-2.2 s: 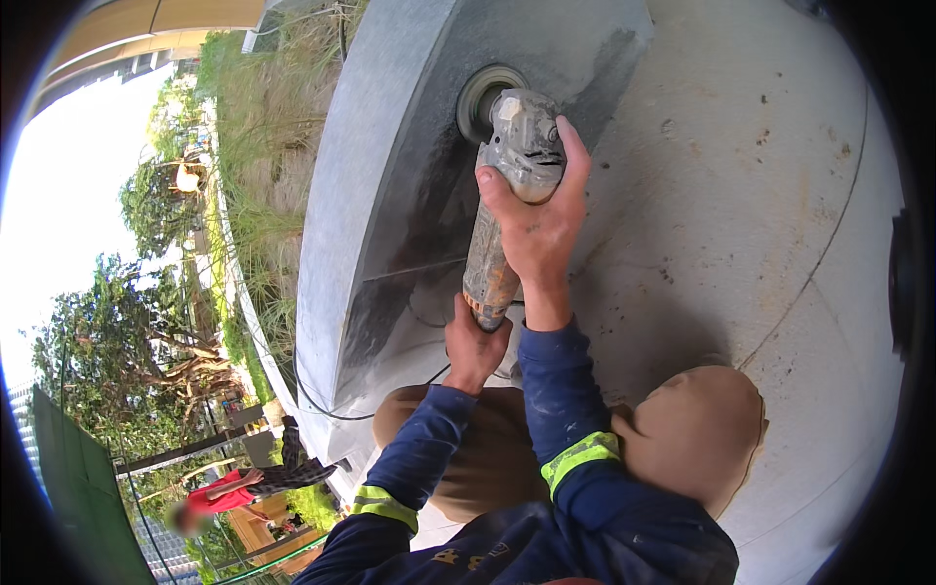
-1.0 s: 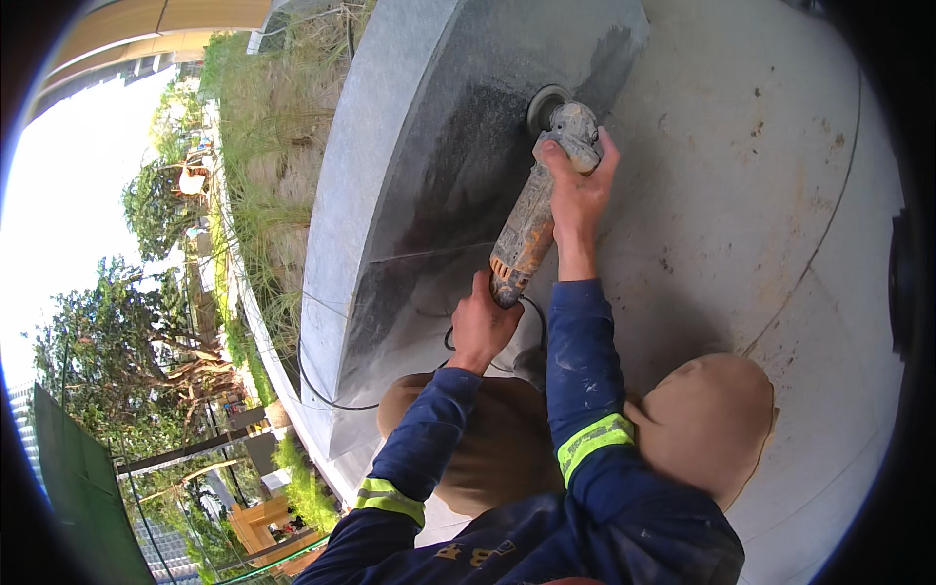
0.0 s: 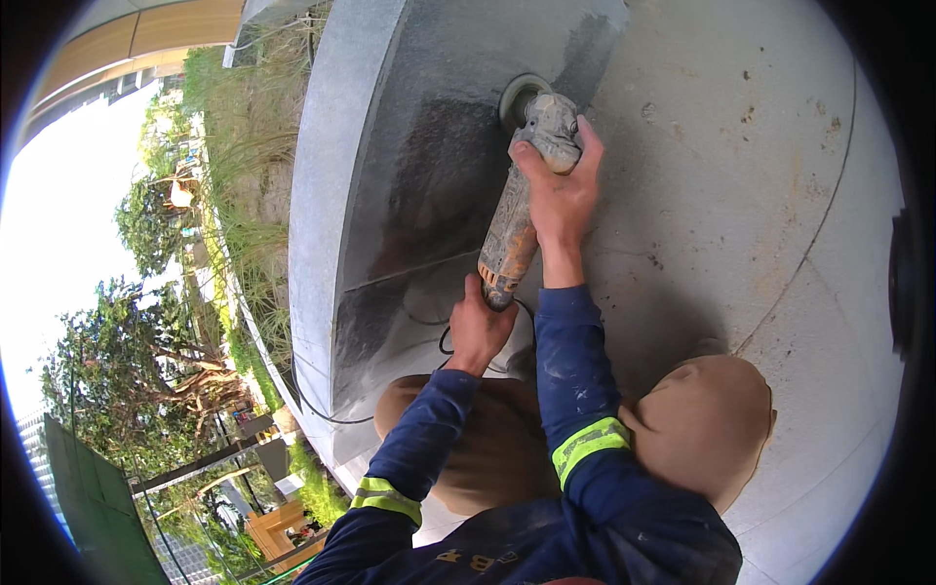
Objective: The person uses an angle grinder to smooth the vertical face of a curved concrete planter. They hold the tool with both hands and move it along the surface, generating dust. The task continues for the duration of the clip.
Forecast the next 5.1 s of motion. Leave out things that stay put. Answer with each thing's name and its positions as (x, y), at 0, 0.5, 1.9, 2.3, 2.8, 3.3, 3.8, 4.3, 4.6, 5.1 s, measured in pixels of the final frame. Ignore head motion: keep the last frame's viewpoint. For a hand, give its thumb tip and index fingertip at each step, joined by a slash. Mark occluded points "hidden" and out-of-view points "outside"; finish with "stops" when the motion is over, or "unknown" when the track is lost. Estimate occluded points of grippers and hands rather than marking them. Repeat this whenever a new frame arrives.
dusty orange and gray angle grinder: (521, 197) (525, 195) (534, 217) (513, 204) (520, 206) (529, 212) (529, 207) (522, 201) (510, 194) (506, 195)
right hand: (522, 144)/(581, 123) (533, 139)/(585, 123) (542, 163)/(590, 154) (518, 152)/(571, 129) (522, 152)/(575, 133) (534, 158)/(584, 146) (536, 148)/(588, 137) (523, 143)/(579, 126) (506, 140)/(568, 113) (497, 147)/(555, 108)

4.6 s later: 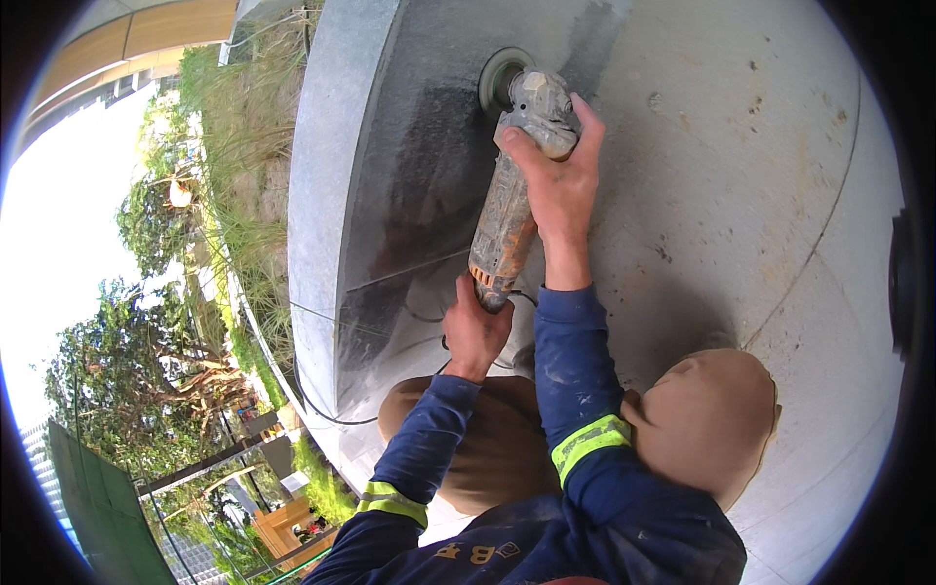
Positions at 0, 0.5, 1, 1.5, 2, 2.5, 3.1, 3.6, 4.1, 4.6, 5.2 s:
dusty orange and gray angle grinder: (513, 186) (509, 187) (519, 191) (525, 198) (525, 206) (493, 199) (490, 209) (480, 220) (475, 212) (489, 212) (491, 197)
left hand: (504, 300)/(473, 273) (506, 303)/(475, 278) (506, 303)/(478, 271) (511, 306)/(482, 275) (508, 310)/(483, 287) (502, 308)/(474, 290) (499, 318)/(466, 295) (499, 325)/(467, 306) (490, 326)/(460, 311) (499, 321)/(468, 299) (500, 315)/(470, 298)
right hand: (509, 130)/(572, 101) (499, 137)/(559, 96) (518, 135)/(569, 107) (523, 139)/(574, 113) (526, 148)/(570, 125) (475, 152)/(543, 97) (470, 164)/(528, 111) (457, 174)/(517, 114) (451, 169)/(516, 107) (468, 150)/(532, 95) (478, 130)/(541, 83)

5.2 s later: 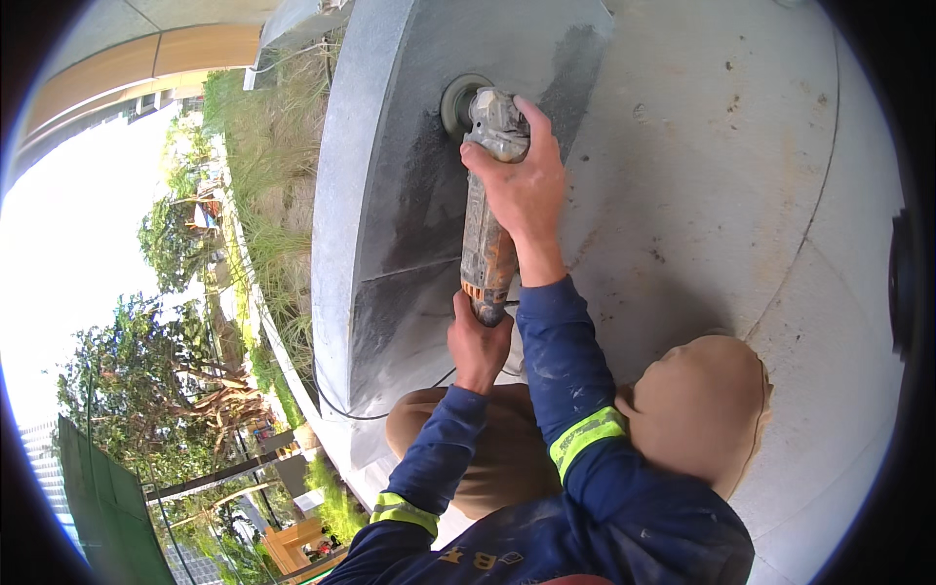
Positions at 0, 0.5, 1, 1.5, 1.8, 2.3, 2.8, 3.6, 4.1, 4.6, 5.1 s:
dusty orange and gray angle grinder: (490, 203) (527, 217) (536, 210) (539, 213) (541, 215) (539, 210) (537, 211) (545, 199) (539, 197) (542, 211) (535, 219)
left hand: (503, 313)/(475, 297) (515, 317)/(490, 293) (527, 310)/(501, 287) (533, 310)/(507, 291) (535, 311)/(510, 290) (525, 303)/(502, 279) (524, 302)/(503, 282) (532, 295)/(510, 271) (532, 291)/(509, 270) (530, 299)/(509, 284) (525, 304)/(505, 288)
right hand: (474, 145)/(526, 103) (521, 164)/(560, 141) (531, 158)/(568, 138) (533, 159)/(570, 136) (538, 160)/(575, 140) (534, 160)/(575, 138) (534, 163)/(577, 140) (538, 150)/(581, 126) (536, 146)/(579, 124) (537, 163)/(579, 140) (532, 172)/(575, 146)

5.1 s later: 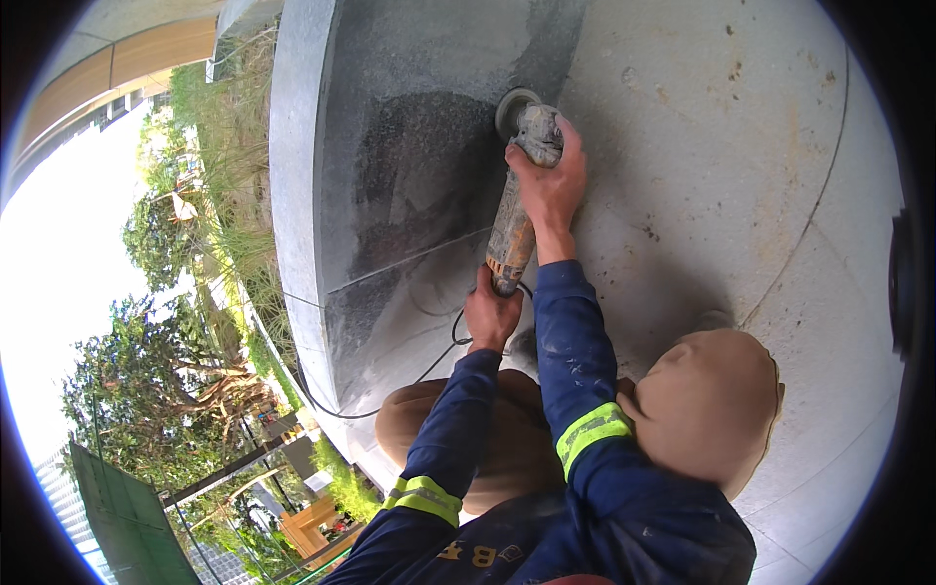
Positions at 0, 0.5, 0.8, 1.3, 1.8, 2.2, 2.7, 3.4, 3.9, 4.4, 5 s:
dusty orange and gray angle grinder: (519, 196) (526, 183) (525, 174) (528, 182) (529, 173) (536, 175) (535, 175) (425, 215) (487, 207) (505, 208) (468, 197)
left hand: (513, 286)/(492, 270) (515, 279)/(492, 258) (517, 275)/(493, 253) (527, 283)/(500, 264) (529, 279)/(501, 258) (534, 281)/(504, 257) (539, 277)/(509, 255) (453, 323)/(422, 295) (487, 307)/(457, 272) (493, 306)/(469, 268) (484, 298)/(456, 272)
right hand: (514, 146)/(561, 116) (516, 133)/(562, 106) (516, 121)/(563, 93) (519, 122)/(559, 95) (518, 114)/(560, 87) (526, 114)/(563, 90) (525, 114)/(566, 87) (390, 180)/(461, 103) (473, 142)/(531, 99) (498, 140)/(549, 112) (442, 148)/(502, 90)

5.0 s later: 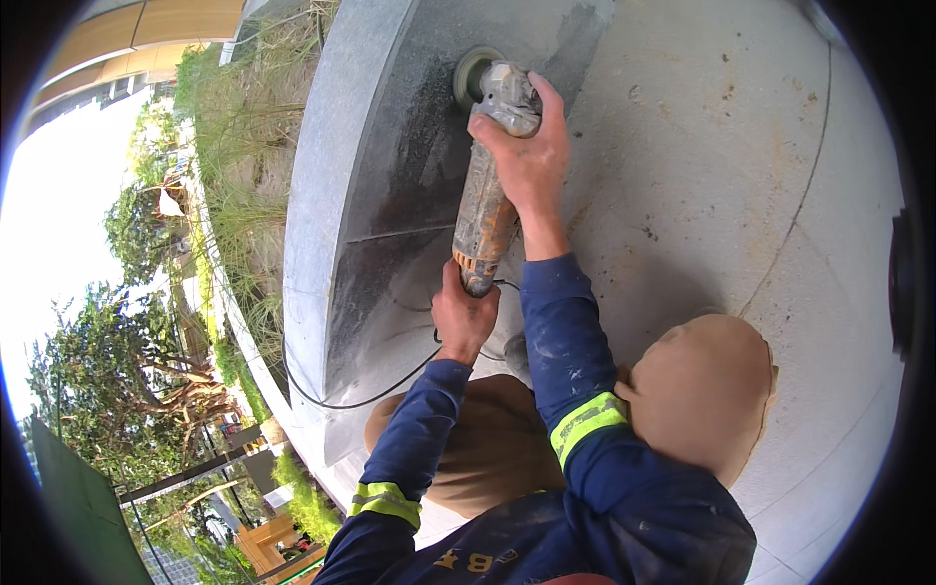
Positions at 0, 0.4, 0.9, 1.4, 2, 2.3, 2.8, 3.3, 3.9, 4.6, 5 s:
dusty orange and gray angle grinder: (490, 175) (522, 187) (521, 180) (509, 181) (482, 169) (514, 182) (484, 175) (520, 184) (470, 170) (490, 176) (503, 177)
left hand: (490, 284)/(463, 256) (510, 291)/(486, 266) (504, 285)/(479, 253) (500, 286)/(473, 260) (489, 279)/(463, 262) (501, 285)/(476, 256) (489, 284)/(465, 265) (505, 282)/(481, 256) (481, 281)/(458, 266) (487, 286)/(461, 261) (488, 287)/(464, 262)
right hand: (478, 120)/(534, 80) (520, 128)/(565, 105) (518, 117)/(559, 99) (503, 124)/(552, 97) (465, 122)/(522, 75) (511, 125)/(558, 101) (468, 125)/(528, 83) (518, 130)/(566, 107) (451, 123)/(512, 70) (477, 121)/(535, 83) (492, 117)/(545, 87)

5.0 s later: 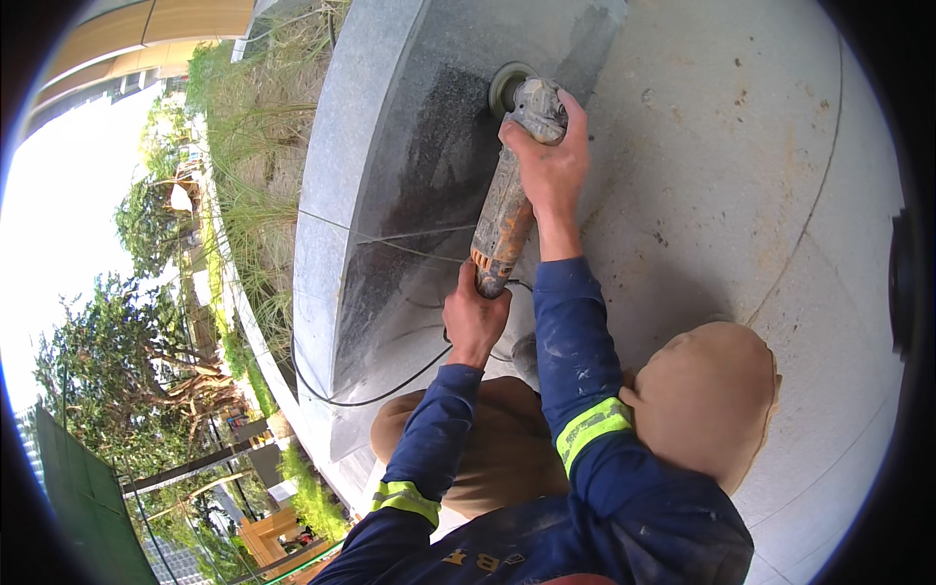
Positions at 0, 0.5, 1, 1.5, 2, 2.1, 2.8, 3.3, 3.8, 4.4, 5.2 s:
dusty orange and gray angle grinder: (512, 183) (517, 184) (496, 188) (501, 188) (529, 194) (534, 198) (538, 196) (485, 183) (530, 196) (523, 195) (510, 190)
left hand: (496, 291)/(473, 266) (501, 286)/(476, 257) (493, 296)/(467, 267) (496, 295)/(473, 276) (510, 293)/(488, 264) (514, 292)/(493, 264) (516, 290)/(494, 259) (494, 291)/(470, 264) (512, 294)/(492, 269) (509, 292)/(490, 270) (503, 291)/(481, 267)
right hand: (501, 123)/(554, 93) (517, 127)/(564, 106) (486, 131)/(544, 94) (485, 133)/(544, 93) (526, 140)/(573, 118) (535, 142)/(577, 126) (539, 145)/(580, 127) (466, 129)/(529, 80) (525, 140)/(574, 115) (519, 146)/(568, 119) (498, 138)/(552, 102)

